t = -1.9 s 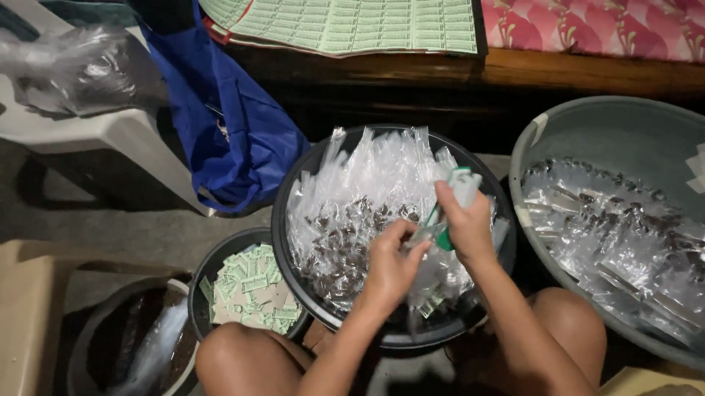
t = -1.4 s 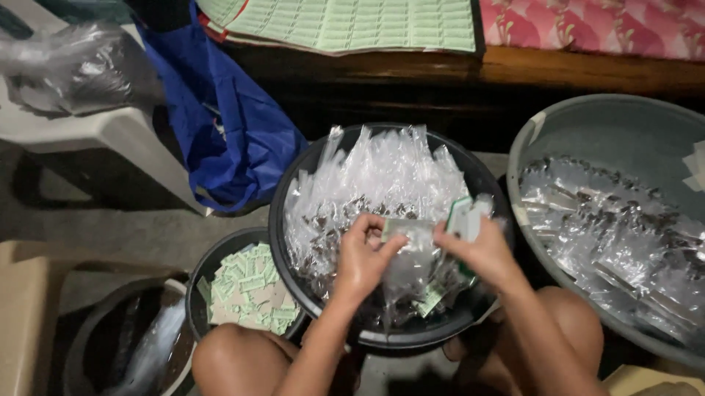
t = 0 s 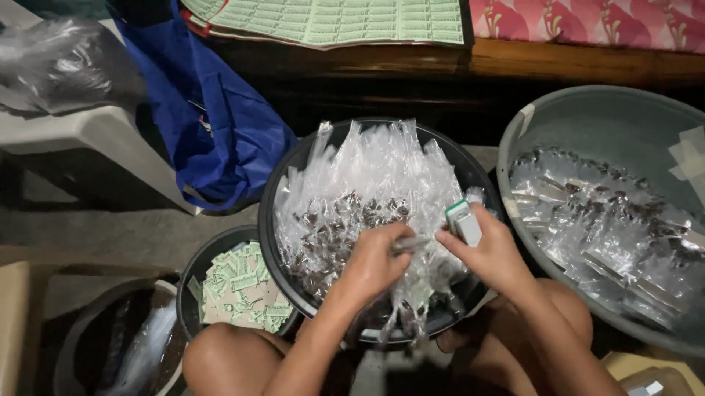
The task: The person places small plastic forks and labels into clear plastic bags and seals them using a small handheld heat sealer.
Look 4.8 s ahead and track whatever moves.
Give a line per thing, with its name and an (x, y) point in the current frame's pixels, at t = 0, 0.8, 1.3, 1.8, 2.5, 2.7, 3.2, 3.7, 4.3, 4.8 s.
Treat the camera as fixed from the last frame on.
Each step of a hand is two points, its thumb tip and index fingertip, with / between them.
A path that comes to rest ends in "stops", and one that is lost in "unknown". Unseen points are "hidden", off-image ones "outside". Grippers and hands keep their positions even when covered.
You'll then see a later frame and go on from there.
green and white stapler: (464, 223) outside (669, 312) (597, 266) (480, 192) (486, 195) (477, 189) (461, 175) (475, 204) (439, 210)
labeled bundle of clear packets: (410, 275) (657, 164) (645, 282) hidden hidden hidden hidden hidden hidden hidden
green label with clear packets: hidden (391, 252) (391, 252) (393, 255) (432, 196) (434, 200) (430, 192) (405, 193) (409, 240) (413, 259)
left hand: (410, 265)/(418, 243) (389, 289)/(395, 277) (365, 266)/(367, 257) (382, 255)/(391, 247) (338, 147)/(341, 142) (347, 155)/(340, 148) (339, 142)/(339, 138) (396, 210)/(379, 187) (415, 231)/(413, 212) (419, 251)/(413, 239)
right hand: (436, 238)/(456, 224) outside (666, 328)/(683, 315) unknown

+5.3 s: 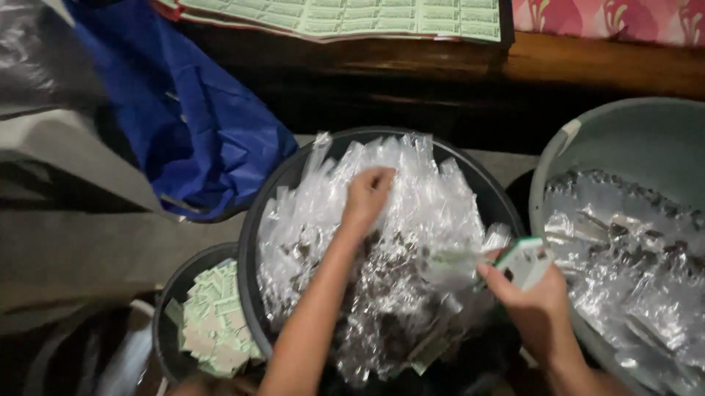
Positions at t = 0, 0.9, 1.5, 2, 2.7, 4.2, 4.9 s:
green and white stapler: (523, 262) (479, 269) (517, 344) (516, 356) (528, 341) (463, 273) (456, 266)
green label with clear packets: (452, 267) (423, 281) (424, 395) outside outside (440, 344) (442, 344)
left hand: (390, 177)/(397, 175) (376, 225)/(376, 217) (427, 373)/(418, 344) (416, 393)/(417, 383) outside/(427, 382) (445, 329)/(441, 326) (445, 333)/(445, 320)
right hand: (481, 269)/(489, 265) (442, 270)/(466, 264) (459, 343)/(483, 331) (463, 375)/(480, 353) (461, 354)/(485, 332) (441, 263)/(458, 287) (438, 259)/(454, 285)

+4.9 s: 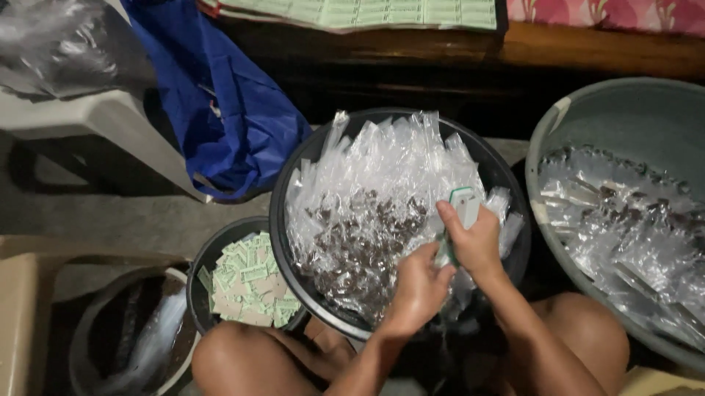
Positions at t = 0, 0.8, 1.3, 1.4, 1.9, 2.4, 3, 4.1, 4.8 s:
green and white stapler: (460, 215) (476, 216) (476, 219) (516, 209) (530, 216) (515, 208) (517, 219) (519, 194) (471, 185)
green label with clear packets: (449, 277) (444, 276) (439, 279) (446, 273) (473, 227) (463, 220) (449, 241) (441, 260) (435, 268)
left hand: (452, 270)/(452, 260) (448, 264)/(430, 243) (439, 274)/(428, 251) (430, 268)/(421, 249) (407, 153)/(401, 155) (404, 152)/(397, 161) (462, 236)/(464, 197) (446, 240)/(441, 229) (445, 253)/(433, 236)
right hand: (445, 209)/(459, 231) (472, 199)/(469, 220) (450, 216)/(460, 226) (464, 224)/(481, 222) (499, 221)/(511, 220) (482, 216)/(497, 206) (470, 227)/(491, 209) (505, 171)/(493, 194) (451, 169)/(457, 189)

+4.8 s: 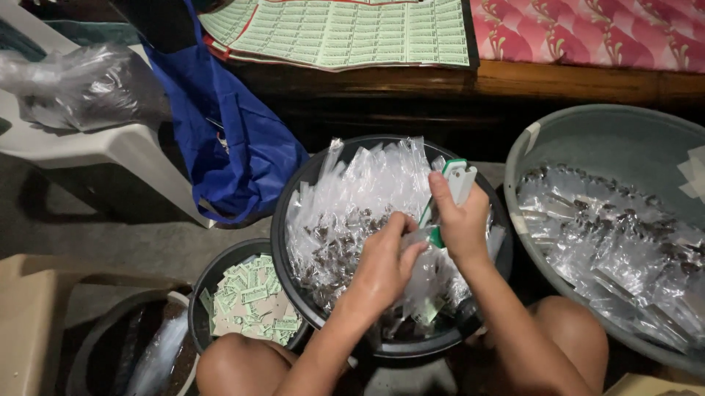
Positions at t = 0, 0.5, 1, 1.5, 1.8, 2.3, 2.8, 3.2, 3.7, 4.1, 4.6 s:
green and white stapler: (451, 192) (452, 198) (451, 210) (450, 208) (442, 212) (450, 214) (498, 209) (470, 241) (449, 255) (465, 247) (479, 261)
green label with clear packets: (422, 267) (421, 270) (419, 277) (428, 276) (427, 280) (436, 287) (413, 271) (418, 264) (413, 273) (399, 276) (428, 285)
left hand: (430, 253)/(419, 238) (422, 260)/(412, 247) (422, 266)/(412, 258) (434, 264)/(421, 255) (434, 265)/(420, 258) (452, 272)/(434, 256) (406, 258)/(398, 248) (424, 262)/(399, 234) (406, 261)/(400, 248) (397, 238)/(401, 214) (425, 278)/(432, 255)
right hand: (432, 179)/(439, 197) (433, 185)/(443, 204) (430, 199)/(437, 215) (437, 194)/(438, 212) (426, 199)/(432, 219) (435, 205)/(443, 223) (472, 197)/(466, 207) (436, 253)/(447, 243) (432, 264)/(440, 250) (437, 262)/(450, 253) (452, 264)/(459, 259)

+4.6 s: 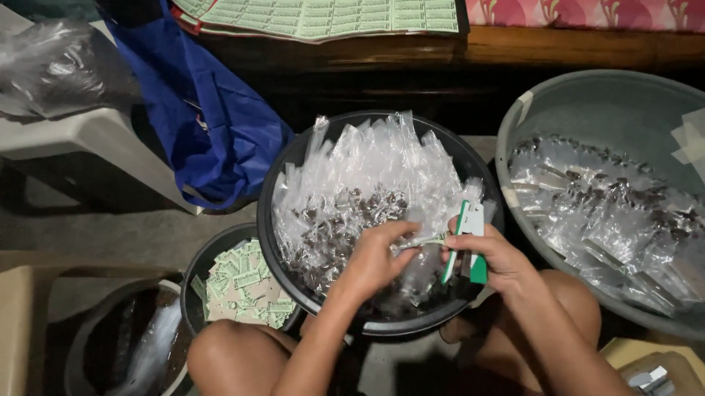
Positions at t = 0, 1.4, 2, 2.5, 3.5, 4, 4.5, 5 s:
green and white stapler: (468, 238) (532, 187) (619, 122) (610, 173) (558, 152) (515, 164) (466, 205) (506, 197)
green label with clear packets: (416, 264) (474, 237) (633, 82) (584, 216) hidden hidden hidden hidden
green label with clear packets: hidden hidden (421, 283) (419, 284) (518, 130) (474, 154) (438, 207) (450, 232)
left hand: (413, 257)/(420, 233) (461, 292)/(456, 266) (404, 290)/(405, 269) (409, 285)/(409, 269) (434, 171)/(421, 170) (429, 129)/(423, 125) (422, 173)/(411, 172) (447, 234)/(453, 217)
right hand: (441, 242)/(448, 237) (509, 205)/(516, 187) (625, 145)/(635, 132) (597, 186)/(613, 177) (515, 157)/(541, 148) (483, 174)/(502, 160) (446, 211)/(457, 194) (453, 215)/(476, 194)

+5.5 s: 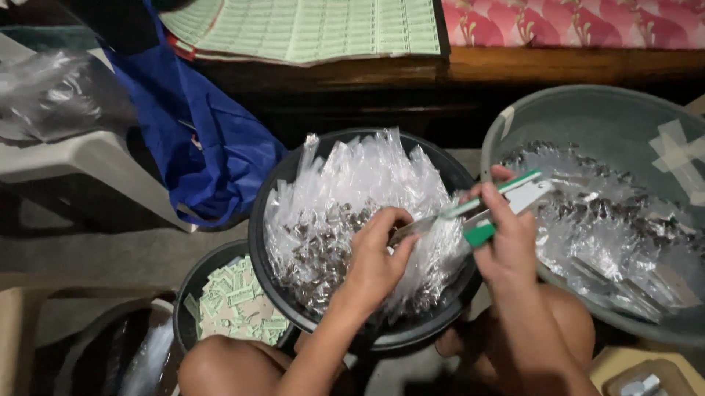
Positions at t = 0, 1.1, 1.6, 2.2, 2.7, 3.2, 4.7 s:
green and white stapler: (504, 204) (556, 187) (499, 203) (478, 190) (476, 198) (447, 183) (483, 203)
green label with clear packets: (424, 242) (492, 199) (455, 220) (416, 218) (423, 232) (429, 245) (427, 206)
left hand: (419, 241)/(412, 218) (414, 221)/(403, 226) (395, 199)/(394, 202) (406, 213)/(381, 194) (406, 229)/(408, 221) (430, 235)/(422, 222) (433, 229)/(428, 219)
right hand: (482, 185)/(491, 174) (518, 187)/(528, 183) (471, 211)/(486, 200) (434, 195)/(448, 185) (437, 205)/(449, 194) (430, 174)/(437, 193) (440, 214)/(460, 203)

